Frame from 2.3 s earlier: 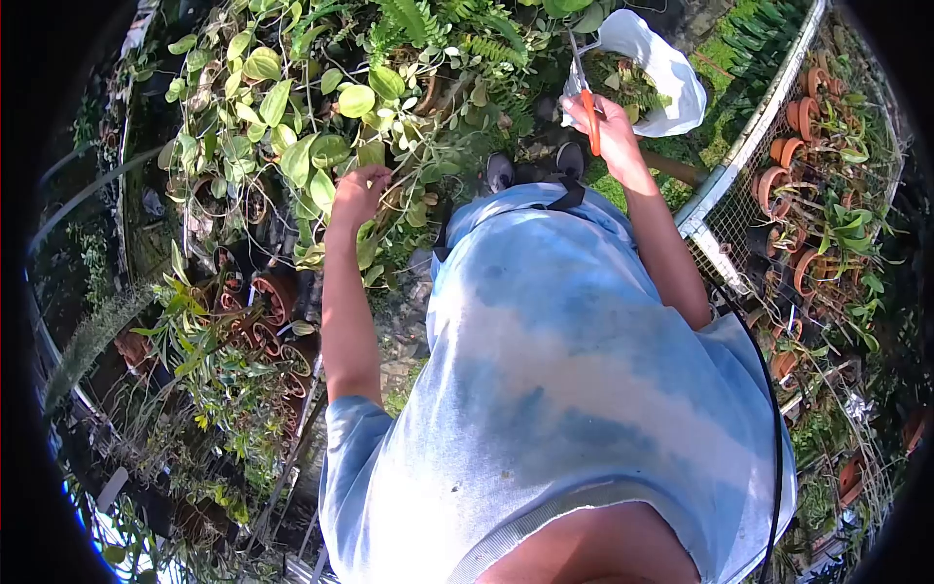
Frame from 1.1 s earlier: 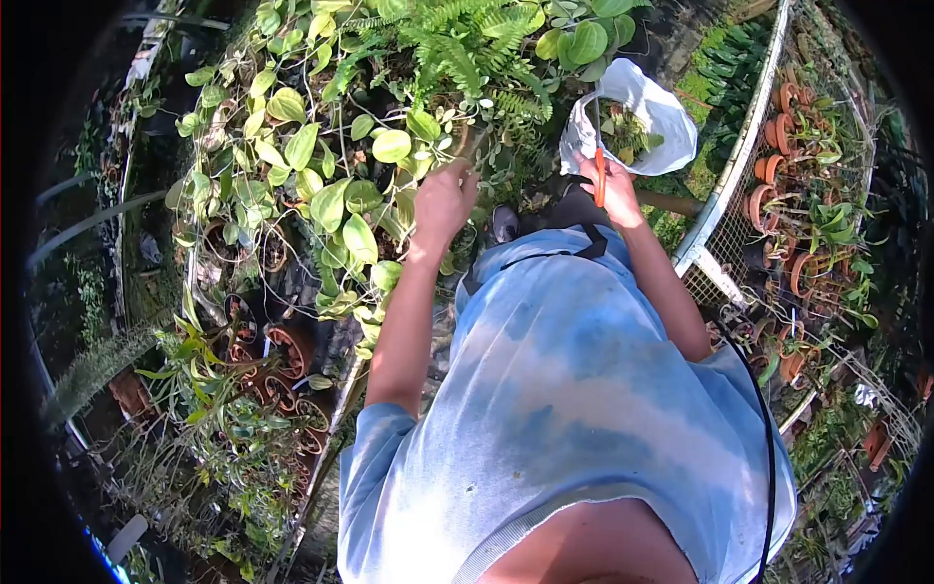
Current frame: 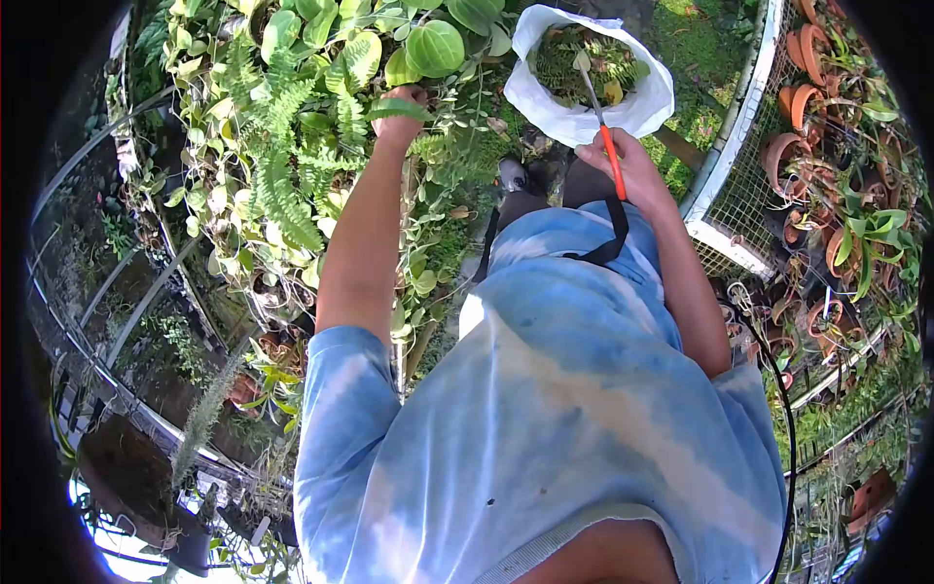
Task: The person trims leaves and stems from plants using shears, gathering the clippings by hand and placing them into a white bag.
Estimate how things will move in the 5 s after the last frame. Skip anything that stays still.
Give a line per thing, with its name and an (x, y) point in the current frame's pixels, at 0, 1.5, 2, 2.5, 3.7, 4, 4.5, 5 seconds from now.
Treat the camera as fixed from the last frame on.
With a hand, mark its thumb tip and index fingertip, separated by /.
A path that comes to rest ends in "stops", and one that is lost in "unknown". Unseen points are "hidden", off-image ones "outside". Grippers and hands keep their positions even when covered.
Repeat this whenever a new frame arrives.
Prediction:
orange-handled shears: (604, 131) (509, 144) (510, 157) (503, 184) (460, 199) (461, 201) (478, 202) (491, 200)
left hand: (424, 96)/(419, 95) (415, 145)/(410, 130) (414, 121)/(406, 103) (419, 126)/(420, 109) (371, 142)/(372, 134) (363, 144)/(372, 138) (393, 141)/(391, 129) (405, 113)/(409, 102)
right hand: (575, 151)/(596, 153) (492, 185)/(513, 168) (496, 190)/(527, 184) (486, 212)/(501, 202) (450, 229)/(465, 215) (452, 231)/(471, 221) (461, 232)/(485, 223) (470, 228)/(493, 218)

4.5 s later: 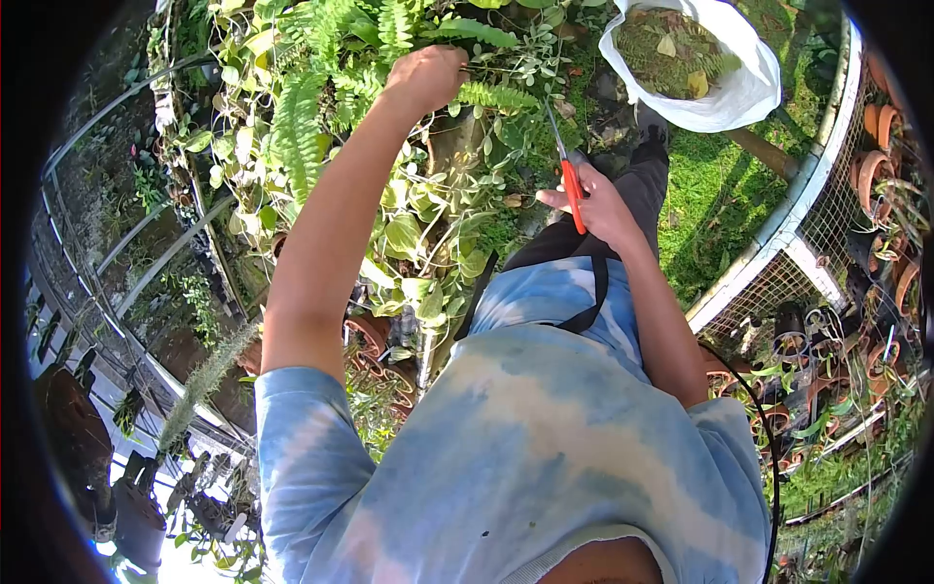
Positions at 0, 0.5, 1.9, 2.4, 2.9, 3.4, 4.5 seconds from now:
orange-handled shears: (565, 162) (583, 160) (477, 97) (477, 95) (502, 93) (509, 98) (490, 98)
left hand: (463, 72)/(461, 61) (477, 53)/(483, 43) (429, 18)/(426, 16) (444, 25)/(429, 17) (491, 17)/(462, 19) (480, 21)/(458, 20) (443, 68)/(424, 52)
right hand: (540, 196)/(568, 192) (554, 190)/(580, 186) (476, 157)/(510, 109) (474, 141)/(505, 99) (500, 142)/(534, 109) (506, 144)/(527, 114) (478, 115)/(497, 135)

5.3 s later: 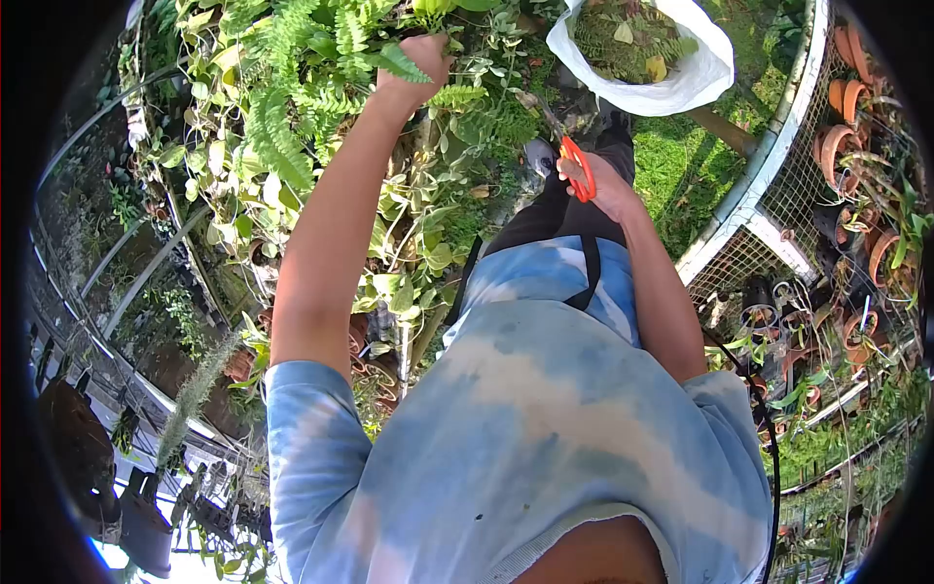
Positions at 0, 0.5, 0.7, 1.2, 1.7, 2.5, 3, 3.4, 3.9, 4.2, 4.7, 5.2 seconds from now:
orange-handled shears: (565, 142) (601, 118) (612, 113) (637, 111) (600, 82) (624, 74) (612, 75) (637, 78) (649, 75) (680, 68) (708, 72) (712, 85)
thin small-leaved vine stem: hidden hidden hidden hidden (484, 57) (448, 61) (430, 19) (471, 18) outside outside (722, 7) (597, 27)
left hand: (450, 58)/(439, 48) (474, 56)/(449, 46) (527, 73)/(494, 61) (507, 27)/(492, 35) (470, 62)/(479, 64) (451, 62)/(451, 47) (445, 31)/(437, 11) (467, 21)/(461, 10) outside outside outside (670, 58)/(668, 50)
right hand: (557, 159)/(556, 168) (595, 138)/(590, 148) (608, 133)/(603, 145) (629, 133)/(636, 141) (593, 110)/(610, 116) (614, 96)/(629, 112) (602, 101)/(603, 96) (624, 99)/(623, 107) (637, 90)/(635, 102) (671, 81)/(658, 94) (702, 80)/(681, 91) (706, 91)/(689, 101)

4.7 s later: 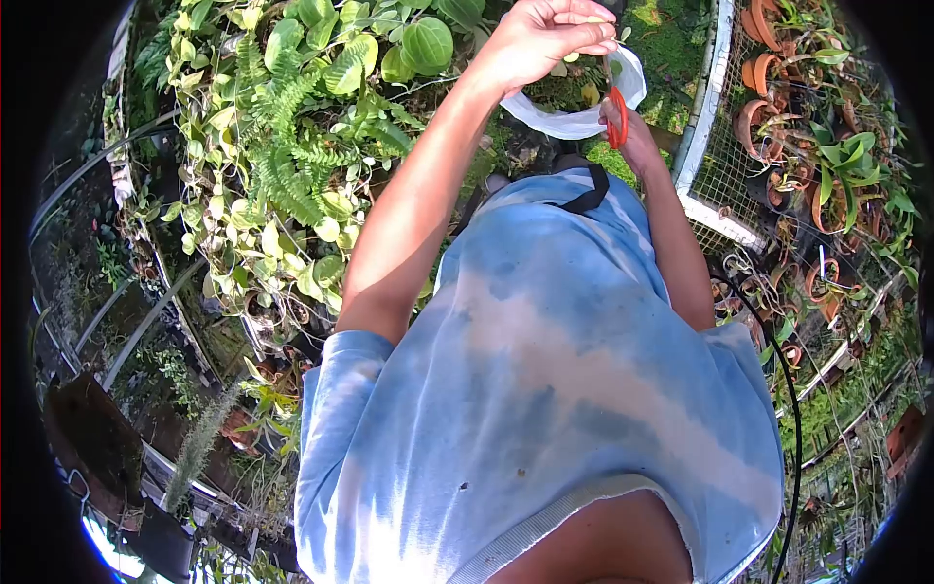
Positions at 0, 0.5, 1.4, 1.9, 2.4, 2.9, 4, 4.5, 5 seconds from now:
orange-handled shears: (613, 92) (619, 101) (604, 93) (587, 86) (570, 97) (558, 110) (604, 88) (611, 72) (629, 67)
thin small-leaved vine stem: (587, 50) (520, 77) (438, 122) (419, 124) (364, 154) (344, 191) (323, 73) (371, 97) (369, 92)
left hand: (602, 29)/(609, 25) (577, 90)/(577, 83) (512, 85)/(520, 88) (505, 88)/(518, 91) (435, 92)/(457, 77) (419, 123)/(444, 108) (342, 51)/(354, 37) (430, 37)/(437, 41) (377, 94)/(378, 91)
right hand: (606, 100)/(597, 112) (612, 108)/(605, 119) (593, 107)/(596, 112) (579, 100)/(578, 104) (563, 111)/(562, 115) (548, 116)/(551, 120) (594, 91)/(591, 95) (596, 76)/(591, 80) (616, 69)/(609, 73)

